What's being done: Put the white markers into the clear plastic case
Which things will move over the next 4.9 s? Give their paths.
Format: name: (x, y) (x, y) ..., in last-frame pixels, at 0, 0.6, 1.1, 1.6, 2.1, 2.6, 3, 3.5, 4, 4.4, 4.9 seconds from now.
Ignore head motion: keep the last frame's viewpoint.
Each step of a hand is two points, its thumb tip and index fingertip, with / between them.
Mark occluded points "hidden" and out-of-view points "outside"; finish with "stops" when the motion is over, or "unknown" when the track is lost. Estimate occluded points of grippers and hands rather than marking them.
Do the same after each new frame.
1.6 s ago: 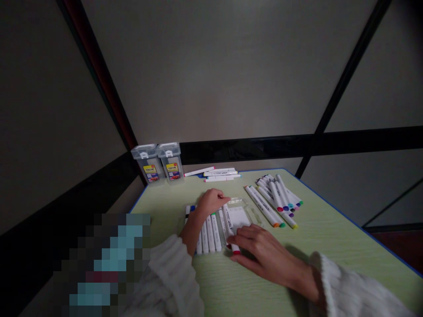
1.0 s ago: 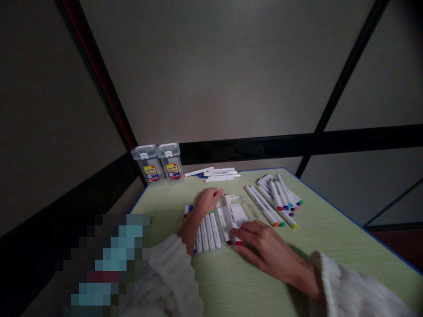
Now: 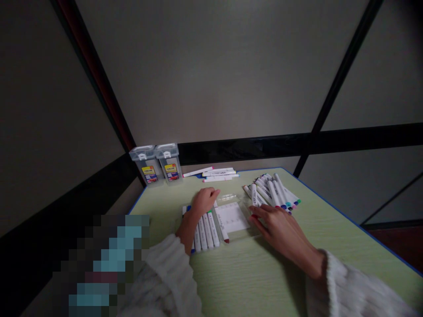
white marker with red ends: (254, 202) (261, 203) (251, 196) (260, 194) (253, 181) (263, 188) (264, 192) (266, 198) (270, 199) stops
left hand: (219, 191)/(214, 200) (219, 192)/(215, 200) (229, 194)/(233, 182) (260, 200)/(261, 202) (266, 200)/(267, 199) (230, 183)/(230, 185) (206, 173)/(207, 175) (205, 175)/(204, 176) (203, 173)/(203, 175) (205, 172)/(206, 172) (208, 184)/(208, 176)
right hand: (254, 216)/(249, 212) (264, 213)/(257, 209) (259, 218)/(248, 215) (267, 203)/(261, 190) (261, 204)/(259, 204) (270, 204)/(275, 211) (274, 207)/(275, 213) (274, 206)/(273, 209) (260, 209)/(258, 214) (241, 241)/(246, 246) (233, 237)/(240, 243)

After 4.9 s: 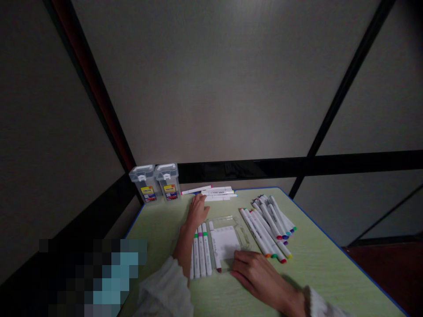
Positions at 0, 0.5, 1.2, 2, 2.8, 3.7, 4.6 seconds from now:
white marker with bright pink ends: (196, 189) (196, 190) (197, 194) (205, 190) (225, 220) (227, 237) (225, 235)
left hand: (207, 206)/(208, 197) (206, 200)/(202, 188) (196, 200)/(200, 195) (201, 195)/(205, 191) (219, 226)/(217, 232) (212, 234)/(214, 238) (208, 226)/(209, 227)
right hand: (231, 272)/(238, 279) (232, 271)/(236, 278) (234, 268)/(236, 276) (237, 268)/(240, 279) (249, 246)/(242, 229) (245, 250)/(236, 240) (243, 252)/(237, 243)

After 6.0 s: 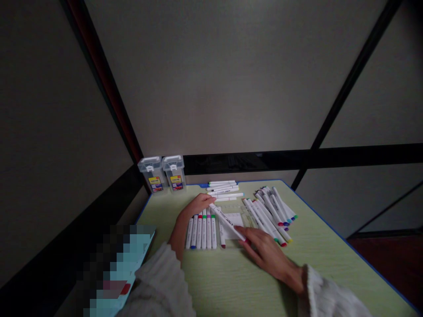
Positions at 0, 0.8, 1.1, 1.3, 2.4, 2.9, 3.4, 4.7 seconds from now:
left hand: (216, 199)/(209, 207) (224, 204)/(223, 202) (226, 208)/(224, 203) (226, 208)/(224, 204) (228, 207)/(227, 204) (227, 206)/(226, 201) (227, 206)/(226, 202) (224, 210)/(224, 203)
right hand: (242, 243)/(234, 231) (237, 250)/(231, 238) (234, 254)/(227, 240) (234, 254)/(226, 241) (231, 252)/(224, 237) (232, 249)/(224, 236) (231, 248)/(224, 237) (231, 253)/(223, 243)

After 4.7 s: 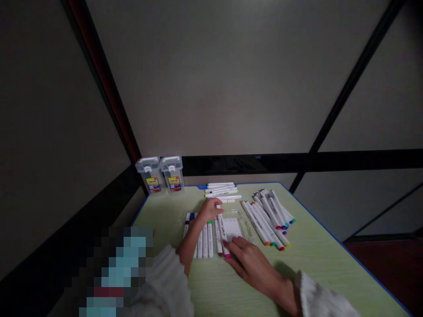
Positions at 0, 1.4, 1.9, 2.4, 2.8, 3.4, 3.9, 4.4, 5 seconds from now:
white marker with bright pink ends: (223, 232) (222, 221) (231, 212) (244, 213) (256, 216) (262, 216) (258, 214) (254, 212) (251, 215)
left hand: (222, 212)/(222, 205) (215, 194)/(213, 198) (218, 193)/(214, 197) (226, 206)/(220, 206) (234, 220)/(234, 217) (248, 237)/(245, 231) (259, 246)/(251, 241) (259, 241)/(253, 241) (244, 223)/(241, 223)
right hand: (228, 257)/(221, 246) (232, 252)/(226, 245) (248, 233)/(242, 229) (265, 222)/(261, 222) (274, 216)/(280, 208) (258, 220)/(267, 207) (252, 223)/(251, 217) (252, 223)/(247, 216) (254, 224)/(254, 217)

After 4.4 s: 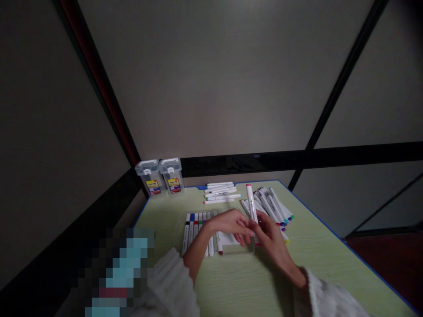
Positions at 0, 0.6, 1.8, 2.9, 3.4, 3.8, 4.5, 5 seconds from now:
white marker with bright pink ends: (252, 210) (250, 213) (259, 220) (262, 223) stops
left hand: (258, 237)/(253, 238) (244, 221)/(241, 221) (221, 213)/(217, 210) (203, 203)/(204, 199) (204, 204)/(206, 202) (205, 206)/(206, 204) (204, 202)/(205, 202) (206, 200)/(205, 200)
right hand: (251, 220)/(247, 214) (254, 222)/(253, 215) (264, 225)/(266, 219) (246, 238)/(248, 245) stops

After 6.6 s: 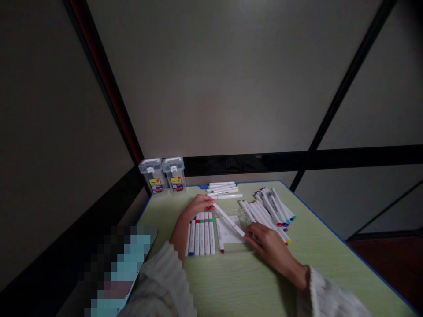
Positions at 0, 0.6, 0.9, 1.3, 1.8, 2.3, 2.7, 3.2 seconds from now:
white marker with pale ends: (228, 220) (229, 224) (228, 228) (224, 230) stops
left hand: (216, 203)/(215, 206) (222, 206)/(221, 209) (225, 212)/(223, 210) (226, 216)/(223, 211) (227, 219)/(221, 211) (224, 219)/(221, 213) stops
right hand: (245, 236)/(246, 239) (242, 245)/(234, 234) (238, 248)/(230, 240) (235, 250)/(226, 245) (235, 249)/(226, 249) (231, 255)/(224, 250) stops

